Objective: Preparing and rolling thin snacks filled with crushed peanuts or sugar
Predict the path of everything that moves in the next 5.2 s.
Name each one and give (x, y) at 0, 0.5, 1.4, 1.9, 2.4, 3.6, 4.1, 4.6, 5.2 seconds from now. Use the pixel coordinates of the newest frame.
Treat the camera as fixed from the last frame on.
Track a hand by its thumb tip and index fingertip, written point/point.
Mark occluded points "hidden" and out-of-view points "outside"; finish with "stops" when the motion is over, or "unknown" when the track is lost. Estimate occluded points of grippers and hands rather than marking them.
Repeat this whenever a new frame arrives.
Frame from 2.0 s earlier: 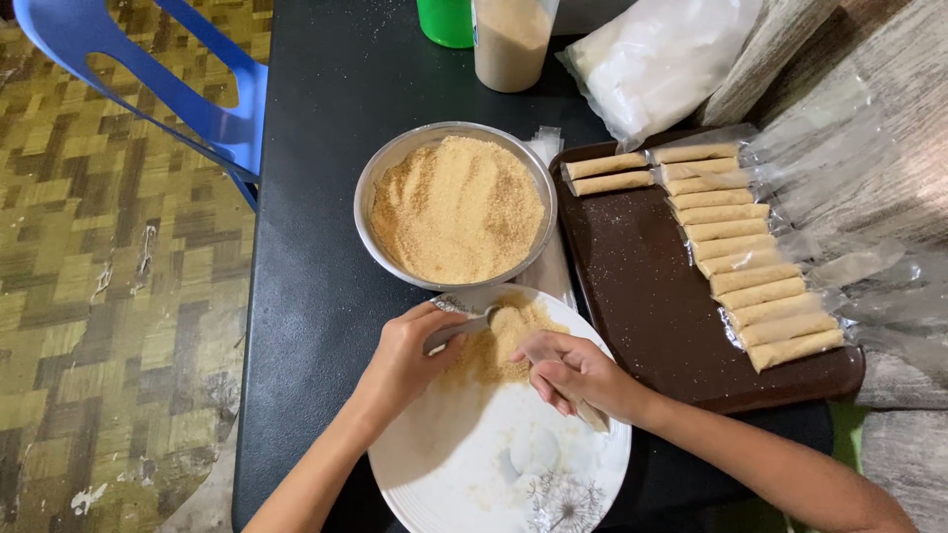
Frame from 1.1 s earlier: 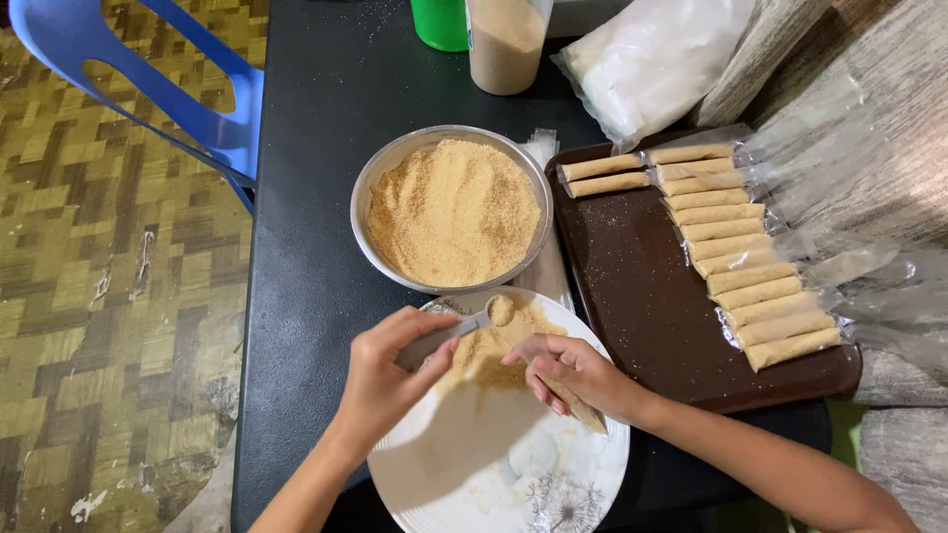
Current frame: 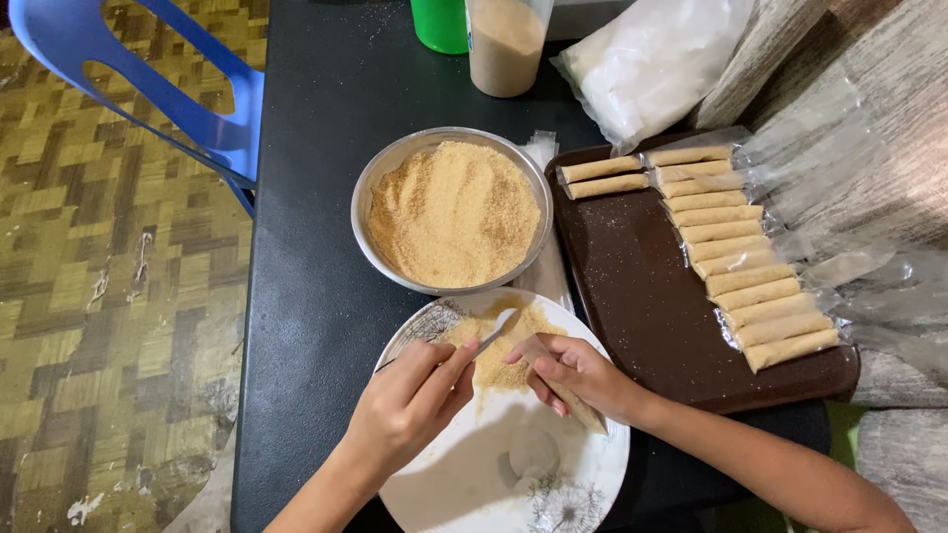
small gray measuring spoon: (483, 339) (489, 347) (470, 317) (477, 329) (489, 353) (472, 335) (471, 333) (455, 325) (471, 325)
left hand: (465, 363)/(471, 341) (472, 379)/(481, 351) (450, 336)/(457, 321) (469, 344)/(475, 324) (468, 362)/(480, 354) (454, 355)/(474, 343) (453, 346)/(467, 325) (445, 341)/(458, 320) (454, 343)/(464, 321)
right hand: (540, 363)/(508, 362) (539, 363)/(508, 361) (544, 399)/(534, 377) (545, 364)/(537, 357) (548, 359)/(537, 352) (548, 362)/(536, 352) (549, 342)/(522, 361) (546, 344)/(515, 361) (542, 350)/(511, 364)

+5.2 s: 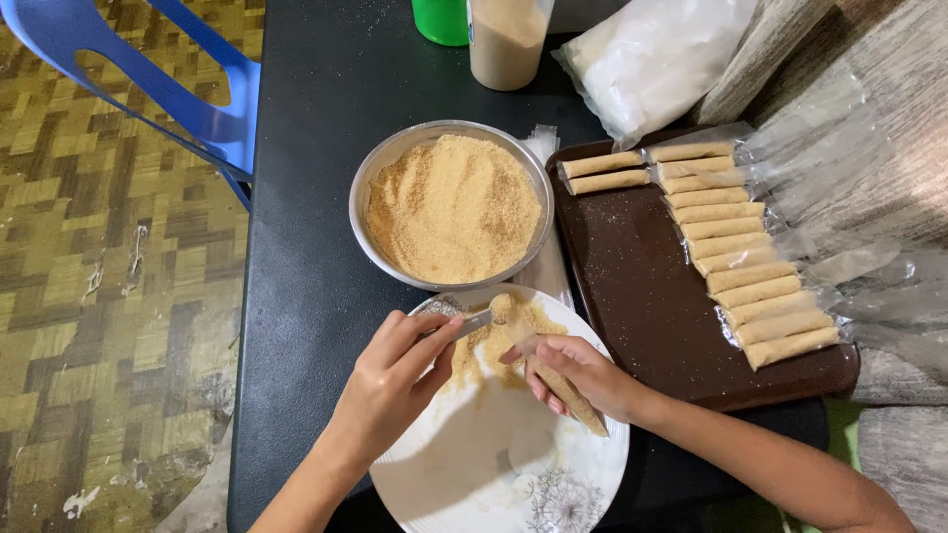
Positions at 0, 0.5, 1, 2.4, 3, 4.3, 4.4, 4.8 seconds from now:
small gray measuring spoon: (468, 324) (474, 332) (478, 338) (441, 321) (463, 330) (478, 330) (482, 333) (488, 340)
left hand: (451, 342)/(461, 320) (454, 362)/(463, 333) (454, 375)/(471, 344) (430, 336)/(442, 327) (455, 344)/(466, 323) (457, 355)/(468, 335) (459, 364)/(470, 339) (459, 379)/(478, 347)
right hand: (539, 349)/(508, 362) (542, 347)/(505, 362) (542, 348)/(505, 362) (556, 388)/(543, 372) (537, 363)/(522, 352) (523, 378)/(509, 365) stops

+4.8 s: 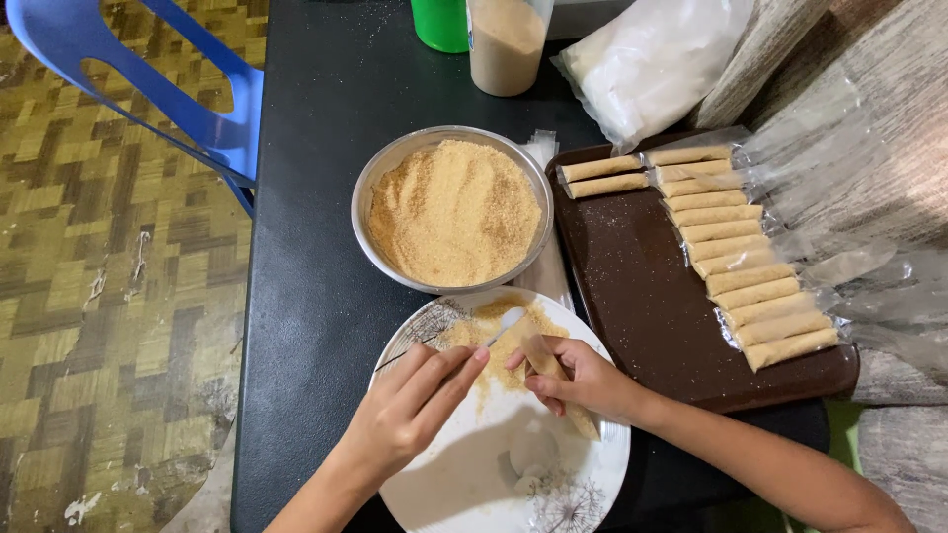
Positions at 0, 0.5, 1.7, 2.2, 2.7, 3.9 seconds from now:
small gray measuring spoon: (490, 342) (494, 348) (452, 369) (475, 346) (455, 326) (478, 347)
clear plastic sleeve with snack roll: (558, 383) (556, 378) (580, 395) (578, 386) (570, 390) (564, 388)
left hand: (462, 381)/(480, 349) (468, 384)/(483, 359) (445, 365)/(449, 362) (470, 344)/(477, 335) (443, 337)/(449, 325) (463, 381)/(468, 353)
right hand: (524, 381)/(509, 366) (528, 383)/(512, 368) (540, 365)/(524, 375) (542, 355)/(524, 365) (540, 359)/(518, 371) (539, 365)/(515, 376)

